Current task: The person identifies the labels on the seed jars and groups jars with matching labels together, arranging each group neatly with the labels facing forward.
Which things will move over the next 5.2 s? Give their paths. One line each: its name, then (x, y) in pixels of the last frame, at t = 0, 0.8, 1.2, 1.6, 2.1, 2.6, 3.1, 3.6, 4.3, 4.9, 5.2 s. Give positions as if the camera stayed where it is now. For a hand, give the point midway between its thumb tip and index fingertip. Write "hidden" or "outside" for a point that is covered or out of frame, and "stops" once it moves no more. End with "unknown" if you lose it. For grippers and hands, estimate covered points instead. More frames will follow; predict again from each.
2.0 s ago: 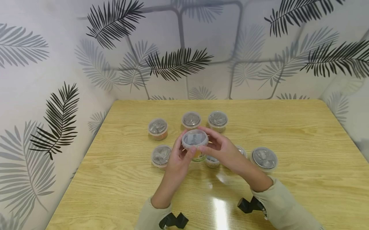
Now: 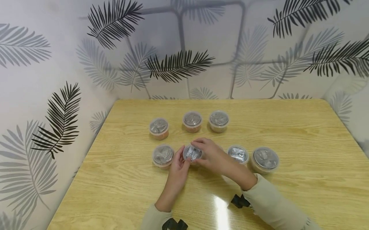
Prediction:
clear seed jar with yellow label: (193, 155) (189, 160) stops
large clear seed jar with cream label: (219, 121) (219, 121) (219, 121) (219, 121) (219, 121) (219, 121) (216, 122) (218, 114) (222, 111) (222, 121) (225, 124)
left hand: (188, 148) (187, 151) (187, 155) (191, 168) (206, 139) (210, 126) (210, 125) (211, 114) (210, 109) (211, 114) (212, 115)
right hand: (193, 148) (191, 152) (196, 151) (210, 147) (226, 123) (226, 112) (218, 120) (220, 113) (226, 109) (227, 116) (232, 118)

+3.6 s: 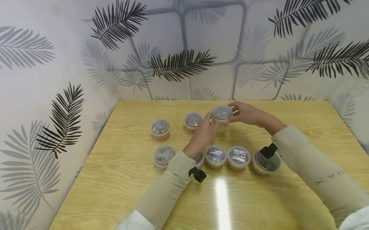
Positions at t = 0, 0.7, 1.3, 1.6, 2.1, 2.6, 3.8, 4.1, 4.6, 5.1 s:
large clear seed jar with cream label: (222, 115) (227, 111) (227, 121) (230, 124) (237, 126) (253, 130) (306, 155) (303, 161) (302, 167) (297, 167)
left hand: (214, 115) (215, 109) (216, 115) (216, 115) (223, 117) (240, 124) (295, 149) (296, 155) (292, 163) (275, 155)
right hand: (223, 113) (231, 109) (232, 117) (237, 118) (243, 120) (258, 124) (307, 148) (303, 152) (296, 155) (288, 146)

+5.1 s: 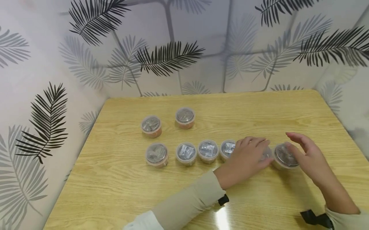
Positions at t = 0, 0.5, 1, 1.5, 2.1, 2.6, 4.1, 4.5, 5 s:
clear seed jar with orange-red label: (157, 155) (157, 155) (157, 155) (156, 155) (152, 152) (153, 151) (151, 153) (150, 149) (152, 154)
left hand: (265, 147) (196, 138) (154, 144) (151, 151) (149, 148) (149, 144) (149, 145) (144, 144) (151, 145)
right hand: (277, 137) (216, 142) (179, 146) (166, 150) (160, 148) (156, 144) (157, 145) (160, 140) (157, 145)

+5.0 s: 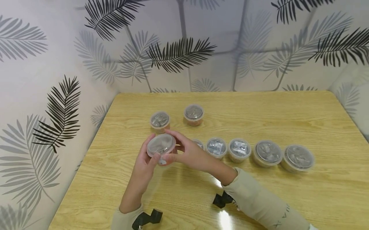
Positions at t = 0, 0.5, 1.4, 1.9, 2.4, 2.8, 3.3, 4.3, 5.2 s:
clear seed jar with orange-red label: (161, 149) (158, 144) (160, 148) (158, 153) (159, 152) (160, 150) (161, 150) (156, 160) (156, 160)
clear seed jar with orange-red label: (160, 121) (160, 121) (160, 121) (160, 121) (160, 121) (160, 121) (160, 121) (159, 122) (154, 117)
left hand: (160, 140) (151, 140) (157, 143) (157, 146) (158, 146) (158, 144) (156, 141) (154, 120) (152, 116)
right hand: (166, 140) (169, 136) (167, 143) (164, 148) (167, 147) (168, 146) (167, 144) (169, 117) (163, 112)

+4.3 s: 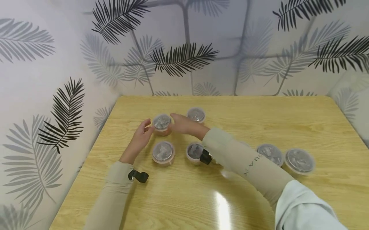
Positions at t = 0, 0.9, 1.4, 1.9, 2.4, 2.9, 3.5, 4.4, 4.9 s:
clear seed jar with orange-red label: (162, 125) (157, 119) (153, 119) (145, 130) (138, 141) (138, 148) (140, 151) (142, 153) (142, 153)
left hand: (156, 122) (155, 119) (151, 118) (143, 128) (137, 138) (137, 145) (140, 148) (142, 138) (176, 119)
right hand: (171, 119) (165, 114) (162, 115) (153, 126) (147, 135) (146, 142) (146, 145) (161, 129) (195, 106)

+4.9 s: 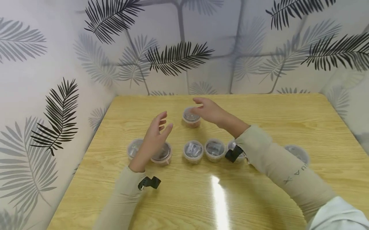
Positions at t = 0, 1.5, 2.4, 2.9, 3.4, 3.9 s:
clear seed jar with reddish label: (191, 117) (191, 113) (164, 112) (136, 117) (117, 126) (116, 136)
left hand: (172, 118) (186, 112) (159, 111) (133, 113) (115, 122) (113, 132)
right hand: (191, 105) (194, 109) (170, 109) (148, 114) (128, 124) (126, 133)

